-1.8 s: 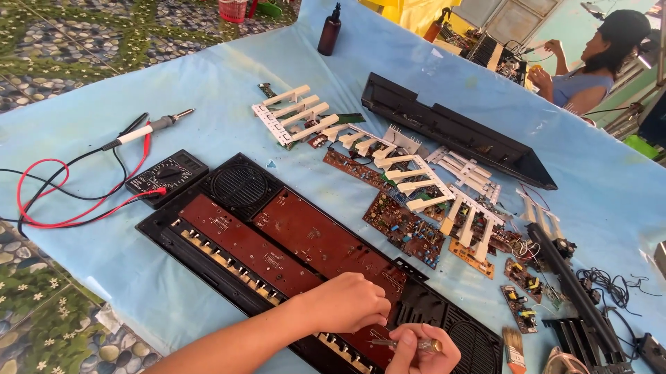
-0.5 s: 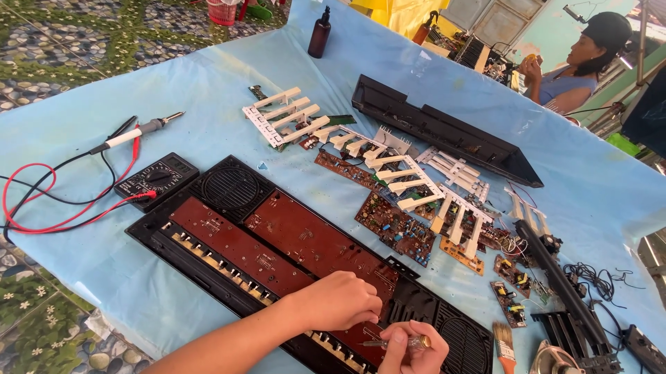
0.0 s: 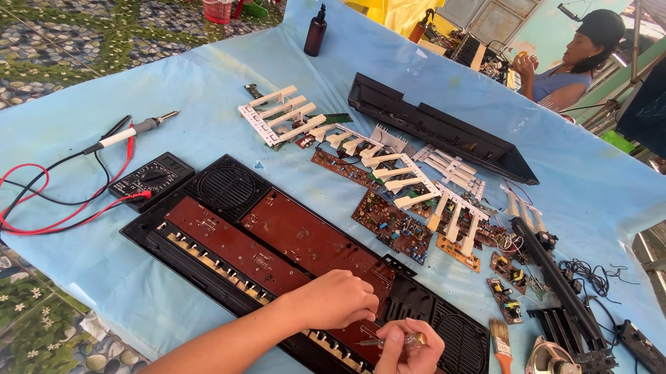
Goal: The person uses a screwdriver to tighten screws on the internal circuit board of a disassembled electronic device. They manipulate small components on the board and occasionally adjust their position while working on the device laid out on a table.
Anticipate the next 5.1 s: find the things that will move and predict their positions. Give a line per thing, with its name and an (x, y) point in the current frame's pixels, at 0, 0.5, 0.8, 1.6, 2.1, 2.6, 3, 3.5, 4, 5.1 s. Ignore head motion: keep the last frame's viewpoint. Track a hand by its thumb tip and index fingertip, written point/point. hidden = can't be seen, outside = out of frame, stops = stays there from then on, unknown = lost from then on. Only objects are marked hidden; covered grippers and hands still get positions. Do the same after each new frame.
clear-handled tester screwdriver: (395, 341) (394, 341) (395, 340) (398, 319) (388, 325) (371, 309) (364, 314) (347, 303) (339, 290) (322, 289)
left hand: (374, 316)/(363, 315) (373, 316)/(361, 313) (374, 316)/(363, 312) (356, 306)/(350, 306) (354, 304)/(347, 305) (350, 303)/(347, 305) (349, 300)/(342, 304) (317, 260)/(300, 254) (260, 318)/(259, 239) (249, 288)/(236, 233)
right hand: (398, 326)/(408, 323) (399, 327)/(407, 322) (411, 331)/(410, 320) (433, 310)/(398, 324) (423, 315)/(388, 335) (408, 302)/(376, 321) (396, 311)/(363, 330) (357, 290)/(353, 316) (358, 270)/(357, 301) (363, 276)/(332, 300)

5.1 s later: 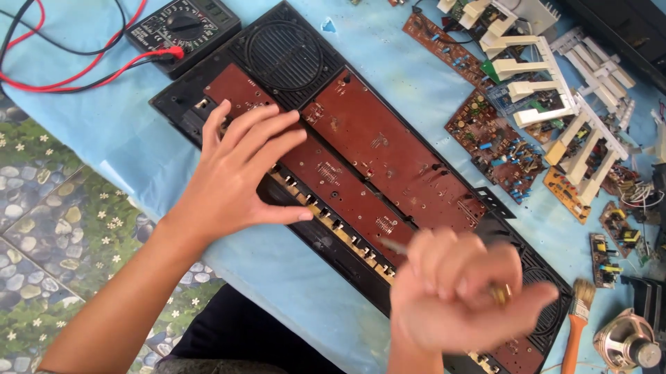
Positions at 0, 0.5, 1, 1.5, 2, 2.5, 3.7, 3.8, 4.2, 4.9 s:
clear-handled tester screwdriver: (442, 268) (358, 158) (349, 155) (342, 156) (335, 154) (316, 153) (308, 150) (317, 156) (338, 169) (349, 176)
left hand: (317, 215)/(304, 137) (312, 218)/(293, 127) (312, 220)/(292, 129) (312, 219)/(291, 130) (311, 221)/(292, 132) (311, 221)/(291, 136) (304, 221)/(289, 138) (305, 221)/(289, 139) (309, 220)/(292, 140) (312, 186)/(322, 178)
right hand: (536, 280)/(456, 288) (418, 135)/(363, 161) (403, 131)/(356, 151) (395, 125)/(350, 150) (366, 116)/(352, 166) (324, 124)/(316, 165) (340, 88)/(336, 155) (352, 96)/(340, 140) (351, 174)/(380, 183) (350, 167)/(361, 156)

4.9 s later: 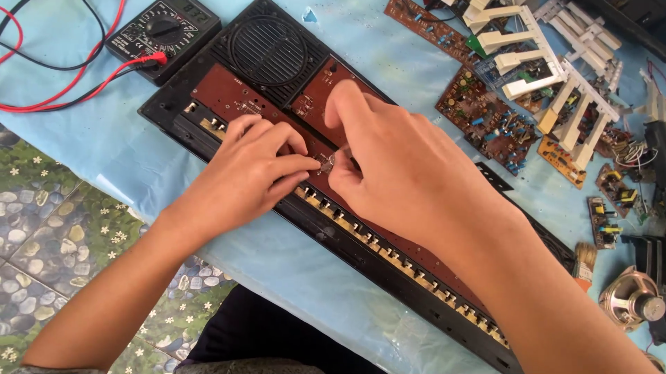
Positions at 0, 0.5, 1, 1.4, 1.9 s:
clear-handled tester screwdriver: (338, 160) (342, 162) (344, 161) (289, 180) (297, 361)
right hand: (339, 152)/(348, 140) (335, 144)/(357, 143) (349, 167)/(352, 157) (329, 164)/(357, 159) (331, 186)/(332, 178)

